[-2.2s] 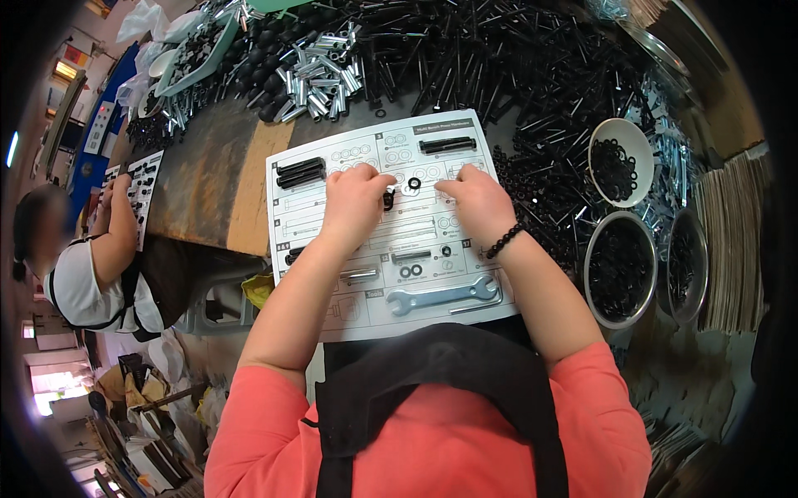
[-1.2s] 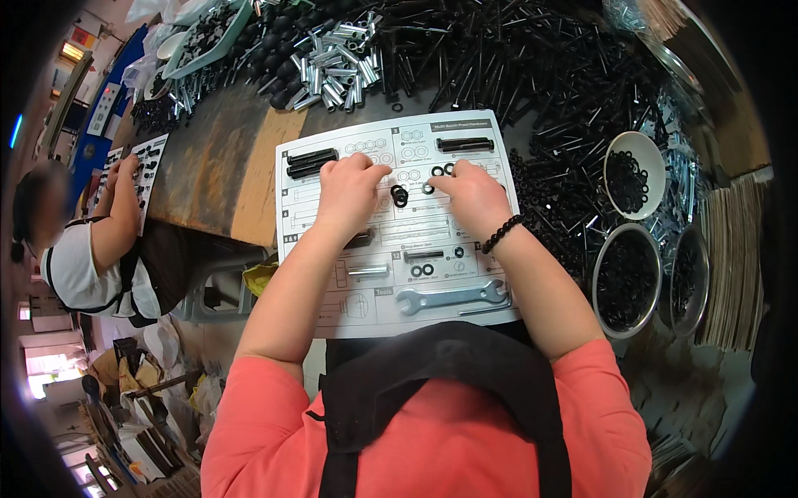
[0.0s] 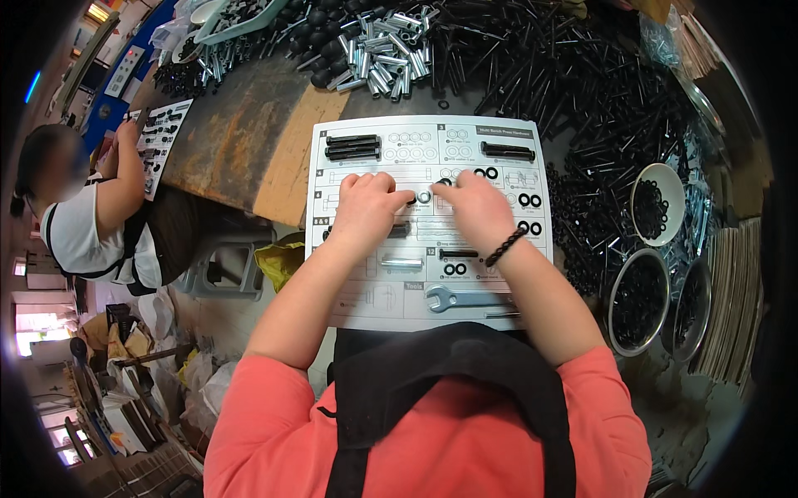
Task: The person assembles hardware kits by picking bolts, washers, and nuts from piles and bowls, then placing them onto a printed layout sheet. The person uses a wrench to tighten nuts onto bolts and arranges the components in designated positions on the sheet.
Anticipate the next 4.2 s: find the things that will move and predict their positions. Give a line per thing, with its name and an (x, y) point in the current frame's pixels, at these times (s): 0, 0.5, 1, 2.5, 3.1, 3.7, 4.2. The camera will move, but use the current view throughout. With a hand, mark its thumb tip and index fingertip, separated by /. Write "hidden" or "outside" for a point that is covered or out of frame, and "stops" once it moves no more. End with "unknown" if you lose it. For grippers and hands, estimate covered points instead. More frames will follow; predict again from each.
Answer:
left hand: (391, 209)/(410, 198) (407, 201)/(426, 192) (367, 168)/(387, 156) (383, 190)/(405, 175) (389, 200)/(407, 192) (453, 176)/(481, 169) (381, 148)/(398, 132)
right hand: (455, 201)/(440, 192) (465, 198)/(448, 186) (429, 167)/(410, 159) (609, 244)/(609, 226) (632, 298)/(638, 289) (645, 298)/(648, 289) (468, 164)/(471, 159)

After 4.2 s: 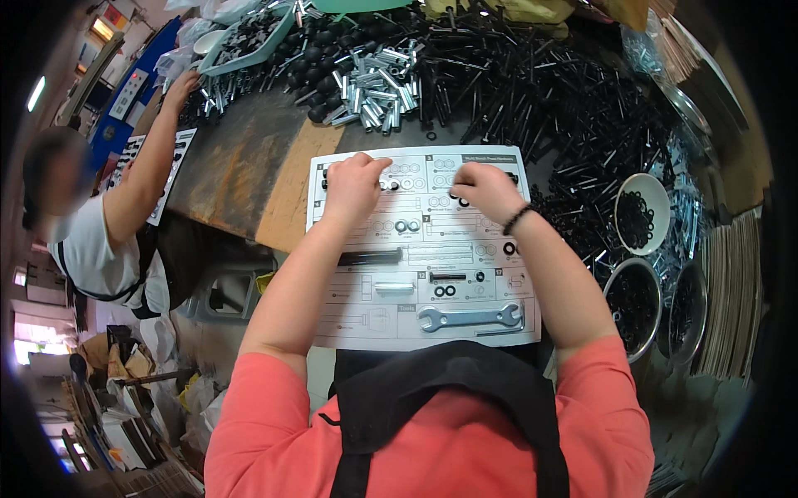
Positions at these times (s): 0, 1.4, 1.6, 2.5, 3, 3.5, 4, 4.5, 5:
black washer: hidden (428, 189) (428, 190) (443, 182) (441, 182) (452, 182) (342, 169) (229, 166) (229, 166)
black washer: hidden (432, 188) (435, 188) (454, 180) (233, 166) stops
left hand: (374, 179)/(390, 164) (404, 202)/(419, 190) (408, 203)/(424, 191) (426, 195)/(438, 188) (424, 196)/(440, 187) (430, 195)/(451, 179) (477, 189)/(482, 169) (425, 223)/(425, 192) (294, 305)/(298, 301)
right hand: (456, 192)/(459, 187) (455, 197)/(440, 194) (456, 199)/(445, 196) (469, 197)/(458, 188) (478, 195)/(466, 182) (633, 281)/(635, 269) (533, 288)/(532, 268) (539, 287)/(534, 267) (550, 285)/(540, 268)

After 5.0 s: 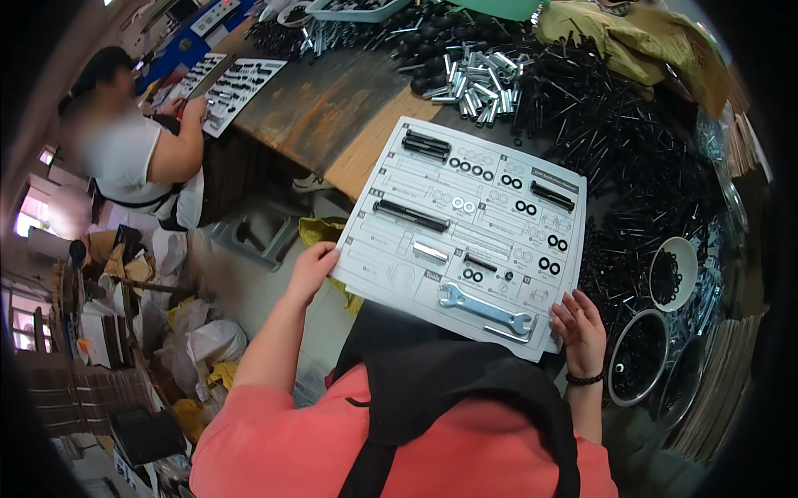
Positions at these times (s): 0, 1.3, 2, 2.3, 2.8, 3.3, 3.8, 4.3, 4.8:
printed layout sheet: (469, 233) (337, 153) (320, 146) (324, 147) (319, 142) stops
left hand: (337, 251)/(341, 250) (297, 226)/(303, 220) (255, 200)/(231, 195) (300, 208)/(304, 199) (291, 194)/(292, 181) (417, 168)/(409, 136) (570, 157)/(551, 142) (563, 148)/(556, 140) (506, 152)/(497, 143)
right hand: (579, 310)/(574, 292) (413, 187)/(404, 183) (381, 164)/(374, 168) (436, 218)/(414, 214) (552, 285)/(535, 272) (542, 321)/(534, 306) (504, 320)/(503, 306) (504, 321)/(503, 306) (513, 295)/(516, 279)

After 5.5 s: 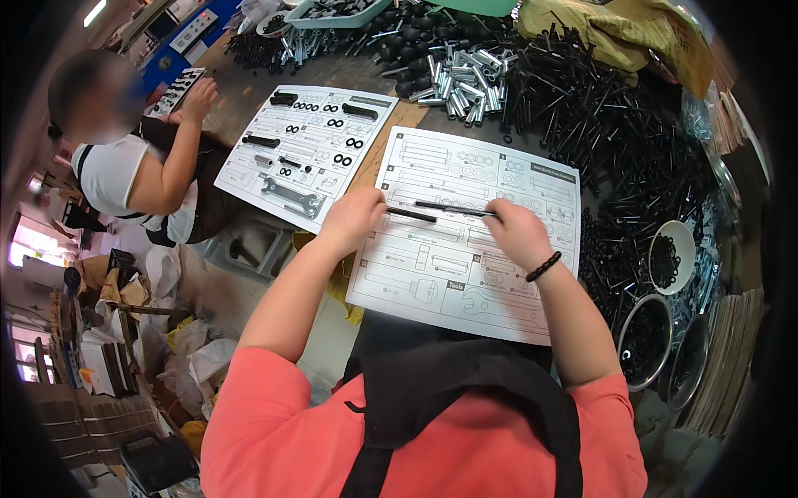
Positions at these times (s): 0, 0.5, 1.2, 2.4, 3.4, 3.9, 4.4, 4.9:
long black bolt: (456, 209) (425, 224) stops
long black bolt: (401, 213) (423, 231) stops
bunch of medium black bolts: hidden hidden hidden hidden (498, 195) (409, 134) (417, 152) (417, 151)
left hand: (385, 208)/(379, 205) (398, 231)/(402, 213) (394, 221)/(395, 194) (486, 188)/(483, 161) (481, 208)/(481, 187) (402, 144)/(405, 141) (405, 168)/(411, 151) (412, 163)/(421, 143)
right hand: (486, 218)/(489, 215) (464, 230)/(459, 221) (463, 245)/(463, 223) (613, 199)/(611, 195) (494, 217)/(496, 207) (486, 176)/(486, 168) (444, 152)/(457, 146) (435, 174)/(433, 164)

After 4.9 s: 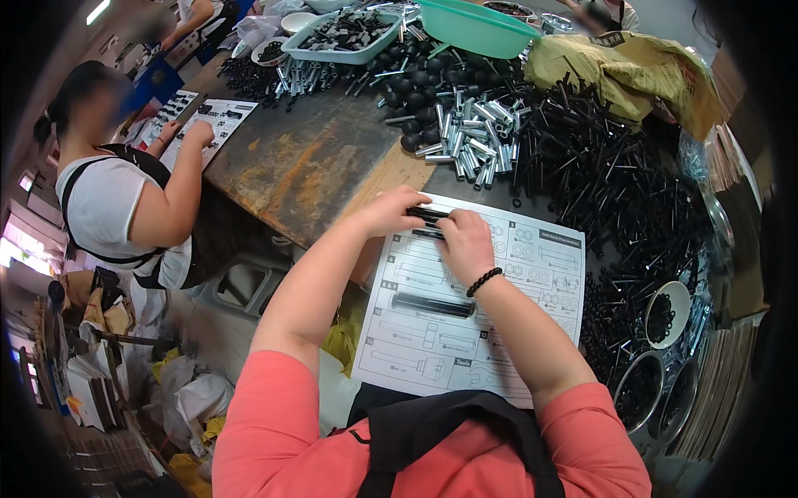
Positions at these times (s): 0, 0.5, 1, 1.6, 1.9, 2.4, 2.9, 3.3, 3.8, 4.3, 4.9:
left hand: (418, 226)/(429, 204) (427, 239)/(438, 212) (423, 242)/(425, 199) (351, 385)/(346, 379) (386, 357)/(382, 350) (379, 344)/(375, 339) (374, 377)/(372, 372) (318, 311)/(315, 297) (486, 351)/(502, 343) (395, 324)/(404, 314) (370, 232)/(372, 224)
right hand: (442, 239)/(440, 229) (504, 212)/(488, 200) (531, 276)/(525, 269) (519, 257)/(515, 252) (539, 252)/(534, 248) (538, 264)/(533, 260) (526, 255)/(521, 250) (510, 384)/(506, 371) (576, 365)/(582, 358) (592, 334)/(599, 328) (527, 335)/(521, 325)

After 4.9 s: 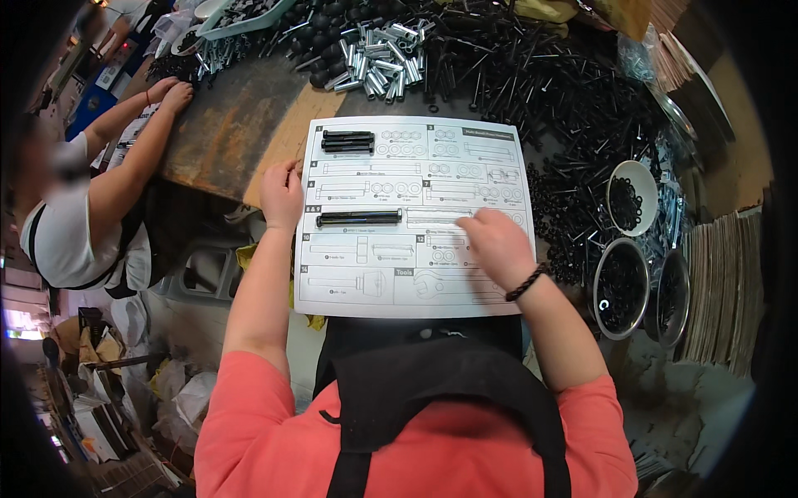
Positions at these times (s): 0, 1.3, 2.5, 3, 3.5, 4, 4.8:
short black bolt: (466, 224) (445, 241) stops
left hand: (293, 171)/(294, 164) (284, 174)/(288, 168) (267, 177)/(269, 169) (255, 205)/(254, 189) (410, 270)/(418, 251) (410, 276)/(433, 261) (409, 271)/(425, 256)
right hand: (473, 236)/(463, 227) (593, 246)/(596, 239) (621, 198)/(623, 200) (623, 199)/(622, 200) (445, 261)/(446, 256) (465, 275)/(451, 262) (554, 266)/(557, 259)

